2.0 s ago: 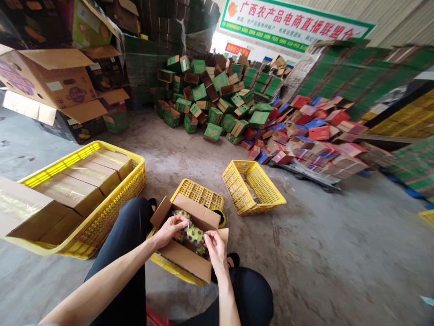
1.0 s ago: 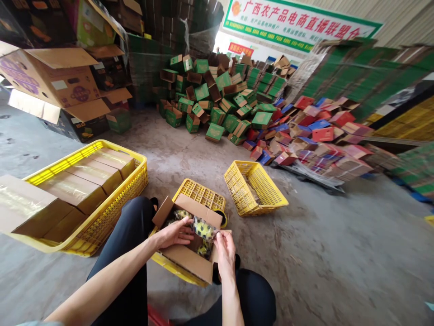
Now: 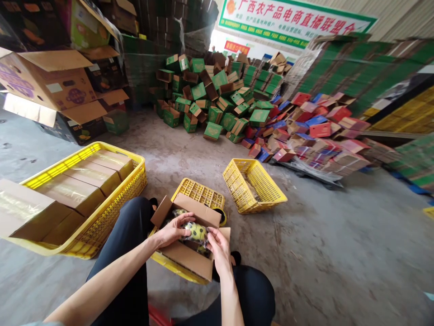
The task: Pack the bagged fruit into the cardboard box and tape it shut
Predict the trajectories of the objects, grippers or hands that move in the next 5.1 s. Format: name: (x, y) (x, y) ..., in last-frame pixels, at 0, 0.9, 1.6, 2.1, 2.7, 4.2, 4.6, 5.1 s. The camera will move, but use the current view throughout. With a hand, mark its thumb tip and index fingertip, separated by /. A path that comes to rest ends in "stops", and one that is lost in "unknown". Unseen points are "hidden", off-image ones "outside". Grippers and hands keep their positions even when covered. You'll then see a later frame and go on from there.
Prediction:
green fruit in black-dotted plastic bag: (197, 232) (197, 229) (196, 225) (194, 235) (199, 230) (199, 229) (203, 225) (197, 227)
left hand: (190, 233)/(194, 214) (189, 220)/(189, 221) (190, 224)/(193, 218) (193, 232)/(195, 227) (192, 224)/(199, 231) (189, 221)/(189, 220) (188, 217)/(188, 216) (188, 217)/(188, 221)
right hand: (209, 231)/(208, 228) (210, 231)/(211, 232) (203, 236)/(203, 235) (206, 232)/(203, 229) (211, 231)/(210, 232) (212, 230)/(213, 232) (215, 230)/(217, 231) (210, 231)/(210, 229)

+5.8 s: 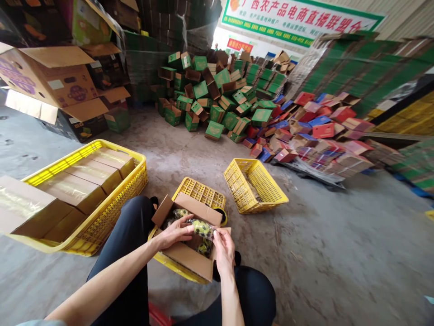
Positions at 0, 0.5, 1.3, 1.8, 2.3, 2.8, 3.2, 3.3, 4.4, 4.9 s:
left hand: (193, 227)/(195, 215) (193, 229)/(194, 217) (195, 234)/(200, 224) (198, 243)/(199, 224) (195, 230)/(199, 221) (194, 230)/(191, 222) (195, 236)/(197, 214) (195, 234)/(198, 215) (194, 234)/(197, 220) (195, 232)/(199, 223)
right hand: (216, 231)/(215, 231) (213, 231)/(211, 227) (204, 237)/(209, 223) (197, 240)/(204, 221) (207, 239)/(212, 225) (209, 231)/(208, 222) (207, 234)/(208, 223) (205, 236)/(208, 223) (204, 236)/(209, 221) (202, 240)/(206, 226)

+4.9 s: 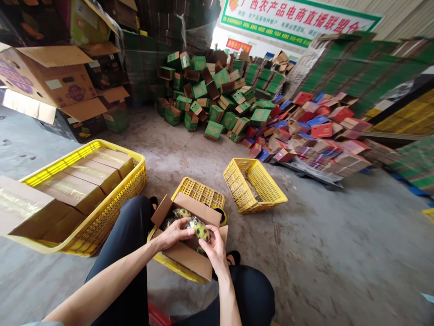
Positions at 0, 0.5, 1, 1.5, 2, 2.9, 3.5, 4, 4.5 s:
green fruit in black-dotted plastic bag: (200, 229) (198, 229) (201, 231) (200, 232) (198, 229) (198, 234) (205, 233) (208, 233) (207, 236)
green fruit in black-dotted plastic bag: (181, 214) (181, 214) (181, 214) (181, 214) (181, 214) (181, 214) (184, 216) (184, 216) (188, 220)
left hand: (194, 232)/(198, 223) (193, 233)/(197, 222) (192, 224)/(192, 223) (192, 226)/(195, 219) (193, 234)/(195, 215) (194, 232)/(195, 213) (180, 216)/(183, 209) (177, 219)/(182, 209) (179, 217)/(182, 218)
right hand: (201, 239)/(206, 226) (205, 234)/(204, 225) (204, 236)/(206, 225) (201, 240)/(205, 227) (205, 235)/(210, 220) (202, 235)/(206, 220) (204, 233)/(207, 226) (211, 232)/(213, 231) (212, 239)/(212, 231)

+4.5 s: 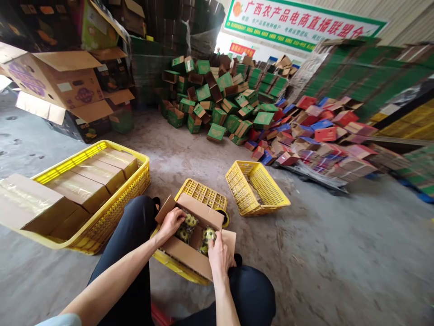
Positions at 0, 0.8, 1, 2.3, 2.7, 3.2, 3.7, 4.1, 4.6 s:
green fruit in black-dotted plastic bag: (210, 236) (208, 243) stops
green fruit in black-dotted plastic bag: (191, 220) (200, 227) (202, 225) (202, 228) (202, 229) (203, 233) (199, 235) (202, 233) (204, 229)
left hand: (182, 217)/(185, 218) (194, 223)/(191, 224) (193, 220)/(194, 213) (192, 217)/(195, 222) (194, 226)/(195, 221) (196, 230)/(197, 220) (195, 226)/(194, 227) (194, 222)/(195, 220) (195, 220)/(193, 219)
right hand: (214, 240)/(214, 231) (208, 232)/(207, 230) (210, 232)/(209, 235) (213, 232)/(214, 233) (216, 232)/(212, 226) (213, 230)/(211, 231) (210, 231)/(209, 229) (213, 231)/(210, 229) (216, 229)/(214, 228)

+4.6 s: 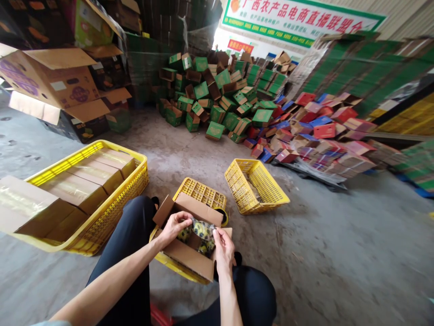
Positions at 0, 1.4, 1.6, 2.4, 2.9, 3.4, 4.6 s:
left hand: (194, 220)/(192, 220) (195, 232)/(198, 218) (194, 229)/(197, 220) (194, 230)/(196, 214) (192, 226)/(193, 219) (193, 229)/(193, 223) (192, 223)/(194, 215)
right hand: (215, 229)/(213, 228) (208, 234)/(209, 233) (208, 236)/(210, 236) (206, 235)/(209, 224) (208, 235)/(211, 226) (212, 231)/(213, 223) (212, 232)/(212, 232)

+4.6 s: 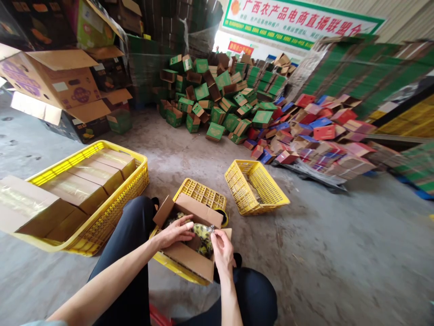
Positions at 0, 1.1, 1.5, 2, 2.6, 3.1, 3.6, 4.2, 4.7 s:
left hand: (192, 223)/(194, 216) (195, 232)/(196, 219) (194, 229)/(195, 211) (192, 224)/(190, 223) (194, 227)/(194, 223) (188, 223)/(198, 215) (192, 227)/(202, 227) (194, 238)/(198, 225) (195, 232)/(197, 226)
right hand: (212, 233)/(212, 232) (209, 232)/(212, 223) (212, 233)/(213, 222) (211, 232)/(212, 223) (213, 233)/(214, 233) (215, 234)/(216, 235) (214, 239)/(215, 239) (217, 230)/(213, 223) (208, 234)/(209, 232)

